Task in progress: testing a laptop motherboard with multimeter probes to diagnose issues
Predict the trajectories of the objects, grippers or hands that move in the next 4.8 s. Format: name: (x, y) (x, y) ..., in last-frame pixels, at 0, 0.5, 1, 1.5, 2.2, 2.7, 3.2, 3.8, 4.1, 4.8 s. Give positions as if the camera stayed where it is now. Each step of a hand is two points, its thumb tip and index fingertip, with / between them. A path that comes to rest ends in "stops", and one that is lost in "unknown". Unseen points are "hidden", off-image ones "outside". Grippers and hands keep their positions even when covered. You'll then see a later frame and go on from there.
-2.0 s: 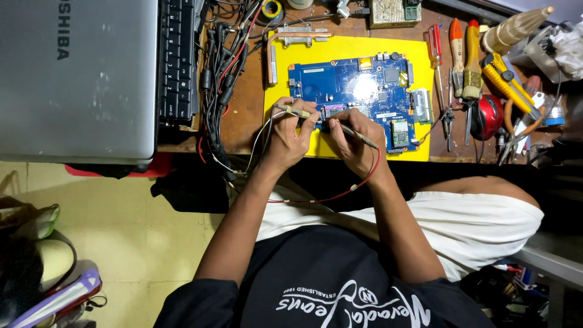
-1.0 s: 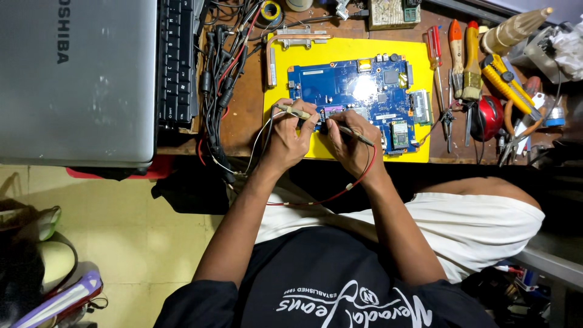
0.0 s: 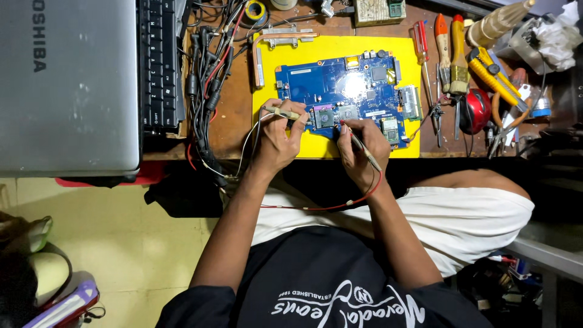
taped multimeter probe with red lead: (362, 148) (358, 148) (355, 146) (352, 145) (355, 145) (351, 146) (348, 147) (349, 147) (361, 151) (363, 153)

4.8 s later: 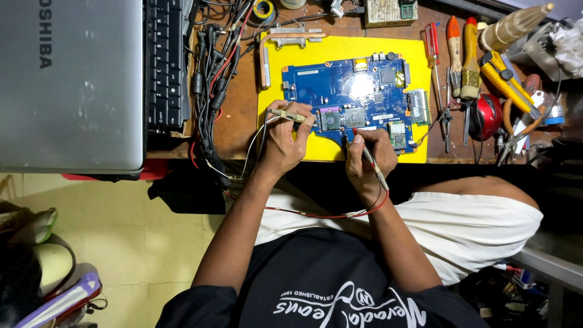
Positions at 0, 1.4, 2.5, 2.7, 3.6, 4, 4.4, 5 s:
taped multimeter probe with red lead: (370, 158) (367, 159) (363, 155) (363, 155) (359, 153) stops
right hand: (357, 136)/(355, 137) (350, 134)/(349, 136) (346, 134)/(345, 136) (346, 134)/(344, 136) (340, 132)/(341, 135) (341, 130)/(341, 132) stops

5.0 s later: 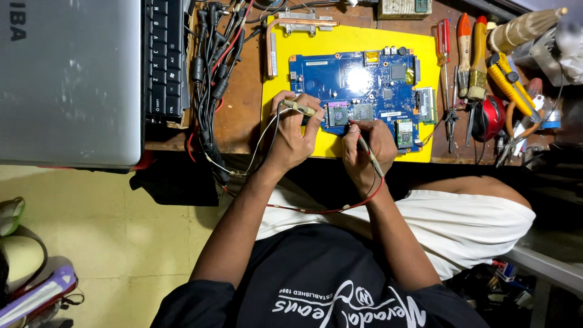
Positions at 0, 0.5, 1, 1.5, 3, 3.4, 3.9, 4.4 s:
taped multimeter probe with black and white leads: (303, 108) (303, 109) (304, 109) (303, 108) (305, 109) (305, 110) (306, 108) (333, 110)
left hand: (325, 113)/(319, 118) (325, 114)/(319, 118) (324, 114)/(320, 118) (325, 114)/(321, 119) (327, 114)/(327, 120) (327, 113)/(326, 119) (328, 113)/(329, 117) (354, 113)/(353, 114)
right hand: (352, 125)/(352, 126) (353, 124)/(353, 125) (353, 124)/(354, 126) (359, 127)/(358, 127) (362, 125)/(365, 124) (360, 125)/(363, 126) stops

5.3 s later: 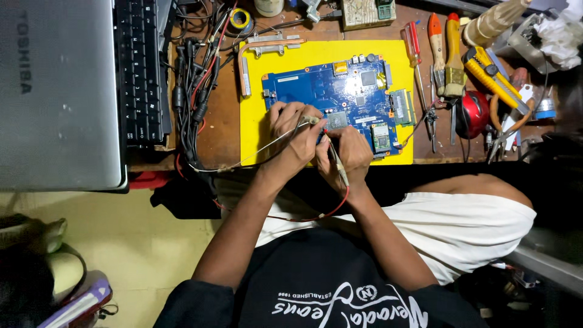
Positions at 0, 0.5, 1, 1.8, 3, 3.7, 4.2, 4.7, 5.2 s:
taped multimeter probe with black and white leads: (312, 120) (317, 109) (317, 108) (306, 118) (305, 120) (306, 120) (280, 118) (270, 125) (277, 122)
left hand: (329, 120)/(320, 123) (332, 121)/(320, 122) (332, 119)/(320, 120) (322, 121)/(316, 125) (323, 123)/(315, 126) (323, 121)/(317, 127) (306, 119)/(308, 124) (289, 125)/(290, 132) (294, 124)/(292, 129)

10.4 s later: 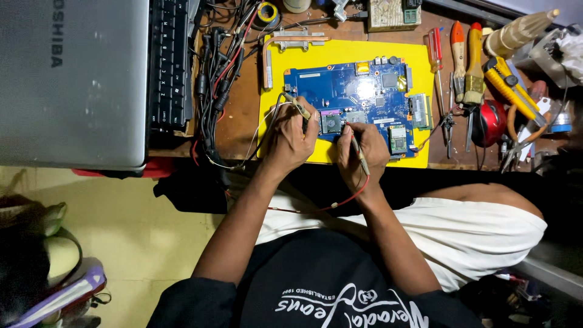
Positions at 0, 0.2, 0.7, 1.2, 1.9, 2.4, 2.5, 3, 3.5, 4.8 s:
taped multimeter probe with red lead: (358, 151) (361, 151) (361, 150) (358, 148) (365, 150) (389, 146) (389, 146) (380, 146) (370, 151) (354, 157)
right hand: (346, 128)/(347, 128) (346, 127)/(347, 130) (346, 127)/(346, 129) (343, 124)/(345, 126) (350, 127)/(350, 128) (368, 122)/(371, 113) (362, 126)/(363, 120) (358, 126)/(355, 126) (347, 131)/(347, 130) (337, 134)/(338, 132)

